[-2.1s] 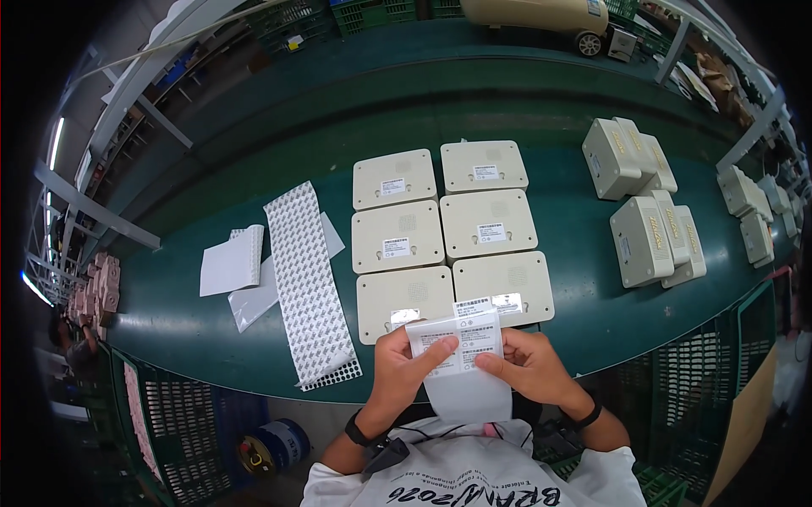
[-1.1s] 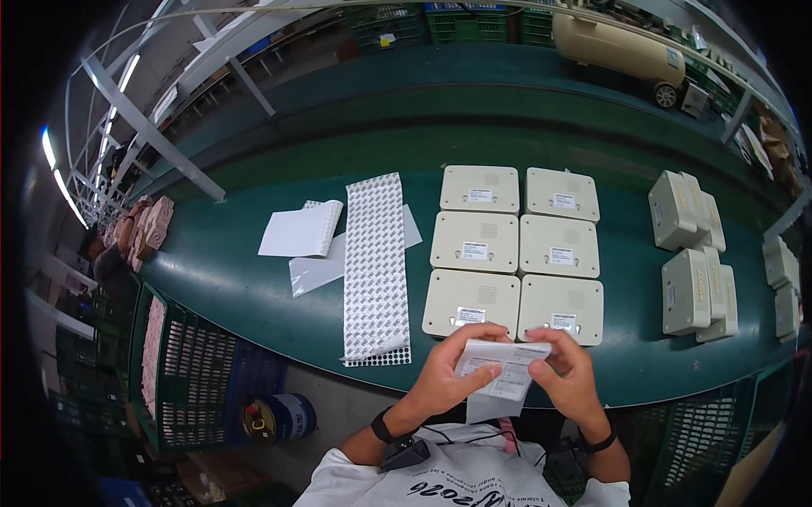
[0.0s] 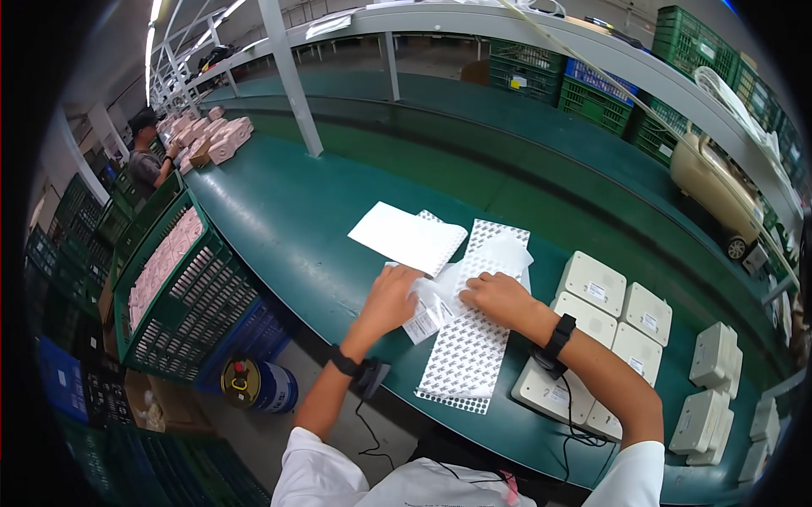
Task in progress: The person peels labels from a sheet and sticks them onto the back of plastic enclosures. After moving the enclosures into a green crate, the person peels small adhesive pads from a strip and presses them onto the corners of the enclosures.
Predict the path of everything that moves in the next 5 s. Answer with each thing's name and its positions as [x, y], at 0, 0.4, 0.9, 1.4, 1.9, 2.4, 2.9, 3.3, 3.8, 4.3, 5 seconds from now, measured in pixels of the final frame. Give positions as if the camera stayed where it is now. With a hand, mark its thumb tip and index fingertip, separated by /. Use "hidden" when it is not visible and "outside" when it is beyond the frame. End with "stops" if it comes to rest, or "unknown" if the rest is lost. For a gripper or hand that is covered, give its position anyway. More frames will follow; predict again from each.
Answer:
smartphone: hidden hidden hidden hidden hidden hidden hidden hidden [565, 464] [515, 452] [383, 478]
left hand: [414, 293]/[421, 270] [430, 272]/[424, 259] [438, 464]/[434, 453] [420, 456]/[409, 451] [396, 419]/[406, 415] [407, 411]/[417, 408] [406, 432]/[417, 430] [435, 457]/[433, 456] [543, 466]/[579, 445] [483, 436]/[536, 429] [363, 484]/[398, 478]
right hand: [484, 302]/[466, 295] [480, 299]/[469, 289] [469, 491]/[468, 473] [448, 495]/[446, 486] [465, 491]/[465, 483] [466, 492]/[464, 483] [461, 487]/[458, 478] [461, 489]/[457, 482] [445, 496]/[442, 489] [443, 496]/[441, 490] [437, 505]/[435, 499]

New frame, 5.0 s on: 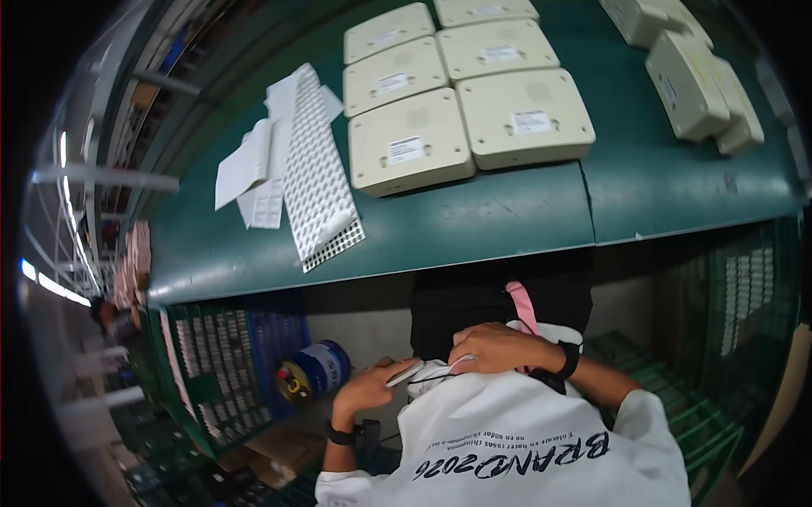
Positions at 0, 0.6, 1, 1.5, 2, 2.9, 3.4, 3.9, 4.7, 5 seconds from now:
long sheet of adhesive pads: [316, 171] [316, 171] [316, 171] [316, 171] [316, 171] [258, 81] [340, 133] [410, 297] [490, 265] [493, 271]
left hand: [392, 391]/[419, 363] [395, 336]/[397, 325] [418, 310]/[418, 292] [442, 302]/[443, 284] [338, 269]/[326, 244] [275, 148]/[267, 131] [317, 334]/[312, 300] [324, 272]/[320, 280] [449, 297]/[433, 211] [447, 289]/[433, 242]
right hand: [457, 371]/[456, 366] [437, 362]/[438, 350] [466, 341]/[469, 330] [464, 345]/[467, 334] [445, 319]/[443, 311] [207, 66]/[215, 61] [271, 19]/[278, 31] [418, 246]/[399, 221] [496, 219]/[503, 204] [502, 257]/[511, 208]

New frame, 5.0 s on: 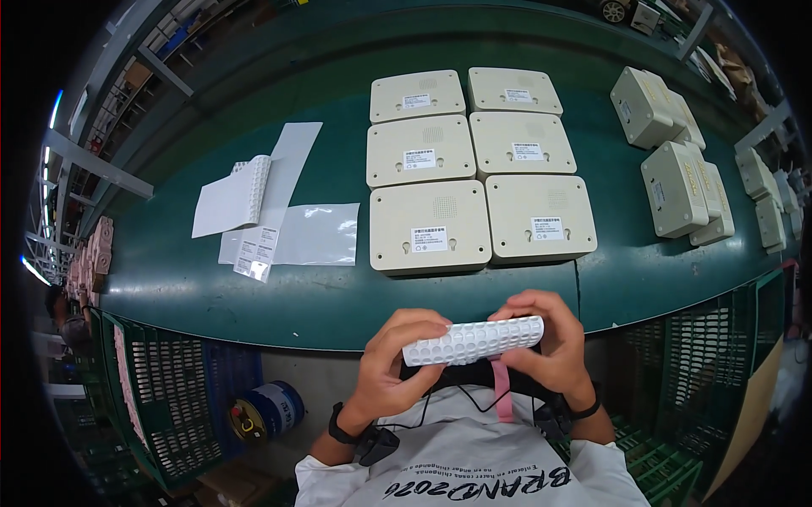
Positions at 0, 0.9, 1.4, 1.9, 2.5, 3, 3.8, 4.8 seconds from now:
long sheet of adhesive pads: [473, 342] [480, 348] [478, 363] [490, 358] [489, 364] [462, 379] [448, 356] [454, 350]
small round white pad: hidden hidden hidden hidden hidden hidden [389, 250] [381, 216]
left hand: [445, 365]/[443, 327] [461, 349]/[451, 329] [452, 357]/[450, 349] [467, 361]/[467, 335] [469, 362]/[469, 351] [466, 362]/[465, 348] [432, 349]/[424, 329] [433, 351]/[425, 329]
right hand: [502, 342]/[514, 299] [500, 343]/[513, 325] [493, 347]/[502, 333] [507, 345]/[517, 332] [510, 352]/[516, 336] [477, 359]/[477, 344] [409, 262]/[404, 248] [417, 252]/[415, 247]

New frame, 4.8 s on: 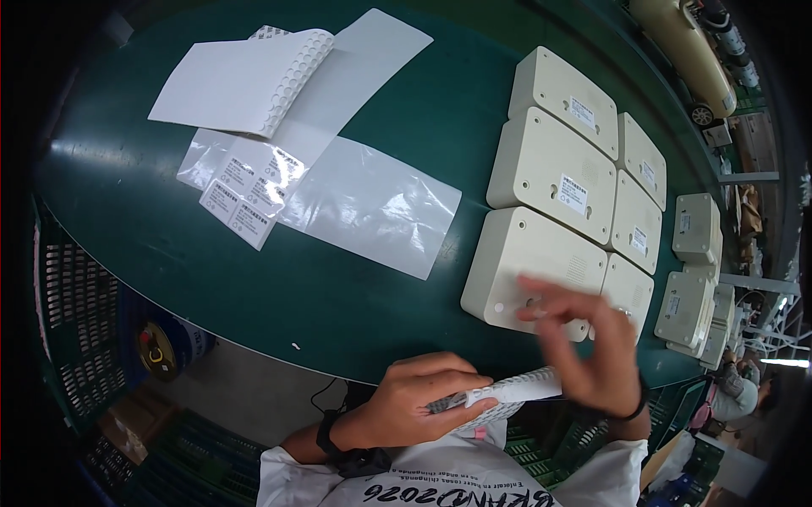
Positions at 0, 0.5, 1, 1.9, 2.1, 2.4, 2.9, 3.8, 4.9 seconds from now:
long sheet of adhesive pads: [495, 399] [500, 396] [499, 396] [487, 390] [474, 401] [477, 401] [489, 389] stops
small round white pad: [524, 252] [525, 224] stops
small round white pad: hidden hidden hidden hidden hidden [514, 380] [591, 331] [582, 324] [584, 328]
small round white pad: hidden hidden hidden hidden hidden hidden [616, 332] hidden [601, 253]
left hand: [488, 406]/[490, 384] [489, 408]/[492, 384] [488, 407]/[491, 382] [470, 382]/[469, 362] [470, 383]/[469, 366] [472, 386]/[471, 370] [466, 386]/[462, 369] stops
right hand: [545, 317]/[546, 311] [538, 230]/[535, 225] [541, 245]/[530, 225] [536, 287]/[529, 265] [508, 374]/[504, 360] [502, 385]/[511, 377] [585, 340]/[603, 336] [581, 353]/[583, 349] [600, 285]/[603, 264]

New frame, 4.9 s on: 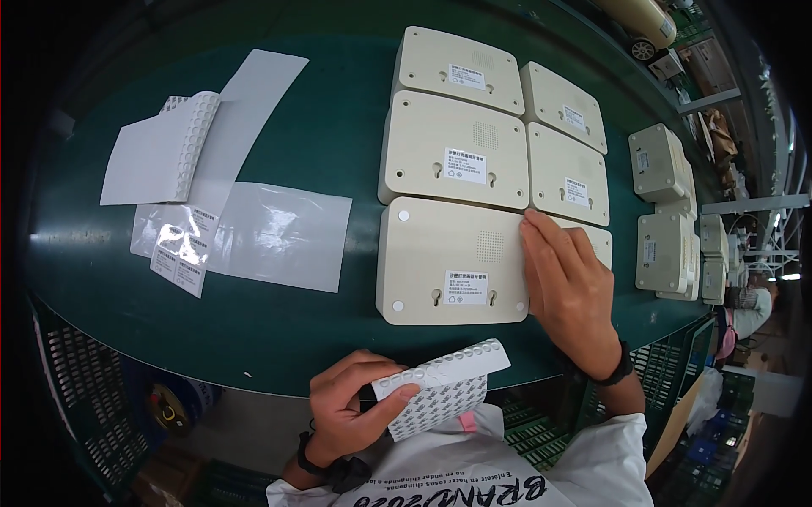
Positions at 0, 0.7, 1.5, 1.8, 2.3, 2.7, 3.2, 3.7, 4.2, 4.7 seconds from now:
long sheet of adhesive pads: [439, 385] [435, 391] [457, 406] [457, 401] [456, 399] [467, 393] stops
small round white pad: hidden hidden hidden hidden [507, 395] [553, 298] [548, 313] [548, 271] [546, 229] [544, 224]
left hand: [412, 391]/[398, 369] [404, 389]/[394, 367] [461, 392]/[460, 375] [454, 391]/[455, 375] [452, 389]/[453, 376] [449, 388]/[451, 375] [451, 392]/[456, 372] [451, 392]/[455, 374] [454, 393]/[455, 377] [448, 388]/[449, 373]
right hand: [537, 254]/[532, 231] [532, 312]/[530, 272] [479, 385]/[481, 371] [488, 383]/[502, 377] [494, 387]/[515, 382] [540, 306]/[557, 297] [542, 310]/[552, 309] [560, 307]/[563, 301] [550, 234]/[550, 225] [564, 268]/[549, 235]

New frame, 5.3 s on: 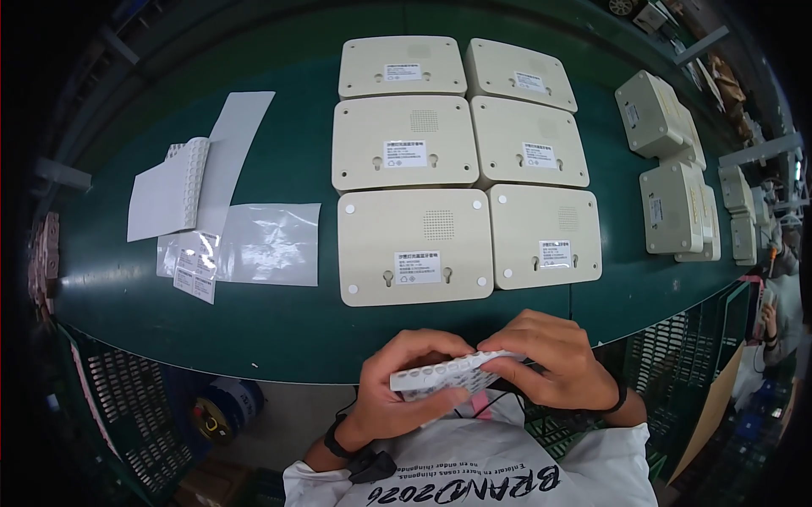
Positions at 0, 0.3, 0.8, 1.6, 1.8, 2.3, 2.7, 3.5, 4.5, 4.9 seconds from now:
long sheet of adhesive pads: [454, 376] [462, 380] [462, 375] [471, 369] [471, 368] [471, 370] [470, 370] hidden [461, 378] [473, 389]
small round white pad: hidden hidden hidden [606, 271] [606, 272] [590, 275] [594, 205] stops
left hand: [459, 378]/[457, 349] [473, 370]/[471, 351] [470, 360]/[467, 343] [464, 360]/[455, 341] stops
right hand: [489, 375]/[485, 346] [494, 373]/[496, 351] [493, 357]/[500, 348] [596, 273]/[607, 267] [596, 274]/[607, 268] [597, 294]/[599, 284] [599, 205]/[593, 202] [604, 231]/[596, 212] [494, 364]/[499, 342] [492, 377]/[496, 357]

